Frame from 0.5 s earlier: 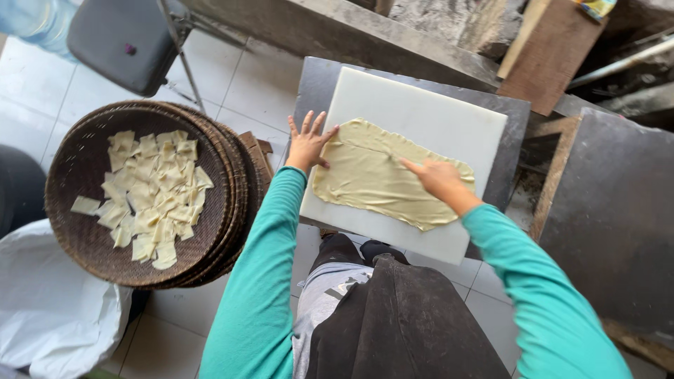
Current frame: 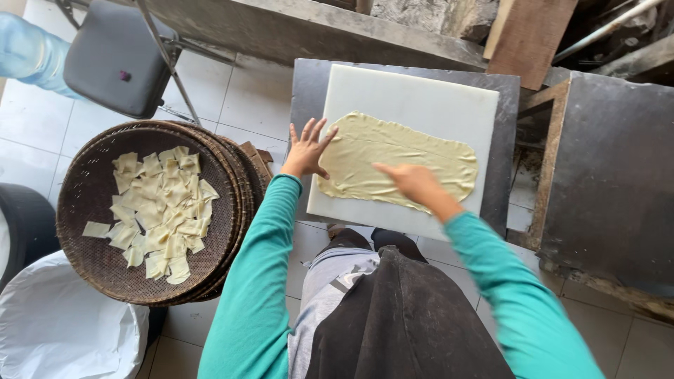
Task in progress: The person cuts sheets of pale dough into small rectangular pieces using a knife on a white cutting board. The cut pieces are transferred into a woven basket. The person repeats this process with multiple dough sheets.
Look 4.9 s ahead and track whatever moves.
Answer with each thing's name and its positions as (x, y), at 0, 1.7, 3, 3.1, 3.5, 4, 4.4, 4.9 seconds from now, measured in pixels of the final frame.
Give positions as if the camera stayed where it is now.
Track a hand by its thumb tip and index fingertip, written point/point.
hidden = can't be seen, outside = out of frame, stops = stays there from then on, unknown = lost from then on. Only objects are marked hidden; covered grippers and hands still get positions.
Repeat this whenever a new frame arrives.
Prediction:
small knife with teal handle: (377, 166) (424, 164) (359, 223) (359, 238) (389, 130) (403, 194) (409, 199) (445, 150)
left hand: (326, 181)/(333, 128) (334, 167)/(330, 129) (357, 151)/(357, 129) (357, 152)/(357, 129) (372, 156)/(373, 133) (386, 159)/(385, 135) (404, 164)/(404, 141) (426, 166)/(429, 142)
right hand: (403, 178)/(381, 166) (430, 187)/(430, 168) (351, 241)/(361, 218) (349, 253)/(358, 232) (383, 149)/(390, 134) (395, 207)/(407, 191) (403, 217)/(413, 198) (440, 169)/(451, 152)

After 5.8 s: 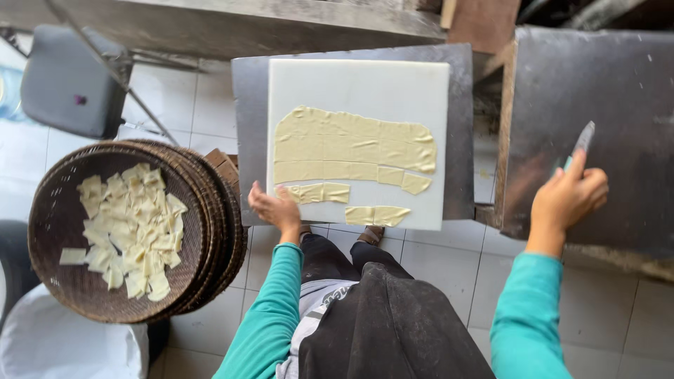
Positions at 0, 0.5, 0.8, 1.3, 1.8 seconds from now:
small knife with teal handle: (578, 149) (551, 156) hidden hidden hidden
white cutting board: (357, 143) (351, 147) (317, 173) (106, 240) (189, 231)
pale dough sheet: (354, 158) (346, 159) (315, 172) (100, 254) hidden
left hand: (281, 185)/(257, 183) (264, 182)/(266, 189) (229, 221)/(242, 221) (108, 344)/(118, 331) (185, 330)/(195, 321)
right hand: (554, 174)/(564, 160) (426, 179)/(428, 190) (412, 178)/(409, 178) (154, 144)/(169, 147) (252, 147)/(267, 153)

